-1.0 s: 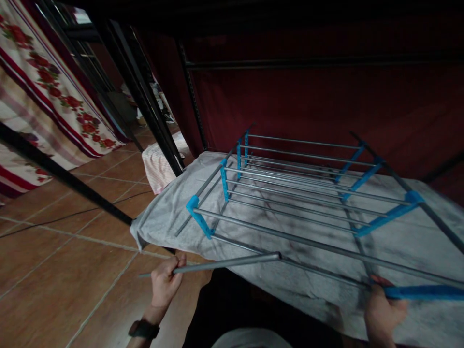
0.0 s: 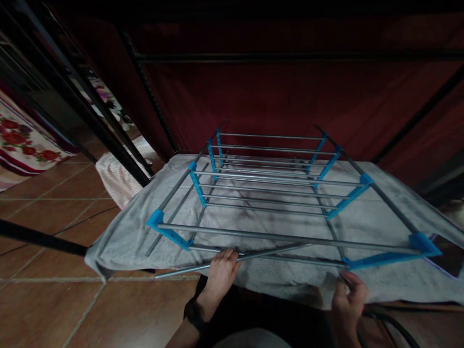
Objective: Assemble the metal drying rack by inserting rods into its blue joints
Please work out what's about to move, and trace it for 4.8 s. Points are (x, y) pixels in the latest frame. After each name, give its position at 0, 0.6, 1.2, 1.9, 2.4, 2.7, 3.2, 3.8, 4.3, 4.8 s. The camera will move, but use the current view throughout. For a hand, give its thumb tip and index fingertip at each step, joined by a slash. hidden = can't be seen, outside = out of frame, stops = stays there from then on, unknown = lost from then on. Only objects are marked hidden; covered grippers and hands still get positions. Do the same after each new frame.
gray metal rod: (233, 259) (248, 255) (260, 252) stops
left hand: (238, 261)/(237, 263) (251, 257)/(249, 260) (256, 253)/(256, 253) (259, 254)/(259, 255) (260, 253)/(259, 253) (259, 252)/(258, 253) (259, 253)/(258, 253) (260, 256)/(257, 254) stops
right hand: (338, 281)/(345, 274) (321, 260)/(321, 248) (317, 255)/(314, 250) (319, 257)/(318, 251) (319, 258)/(317, 250) (318, 258)/(317, 249) (319, 258)/(316, 249) (323, 263)/(318, 255) stops

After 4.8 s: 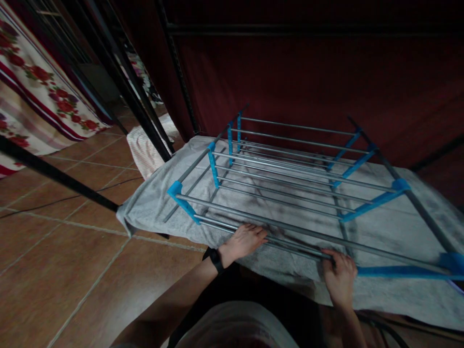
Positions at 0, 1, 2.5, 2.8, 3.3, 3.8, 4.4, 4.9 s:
gray metal rod: (264, 238) (264, 236) (272, 238) (274, 239) (272, 238) stops
metal drying rack with blue joints: (278, 187) (278, 187) (290, 183) (289, 184) (287, 183) (291, 184) stops
left hand: (266, 242)/(264, 240) (290, 244)/(296, 241) (317, 249)/(321, 246) (327, 255)/(330, 250) (329, 253)/(333, 253) (375, 272)/(368, 262) (377, 269)/(369, 266) (376, 271)/(368, 267)
right hand: (327, 261)/(323, 253) (321, 253)/(313, 246) (368, 273)/(378, 266) (367, 266)/(366, 259) (365, 264)/(365, 259) (366, 271)/(366, 263) stops

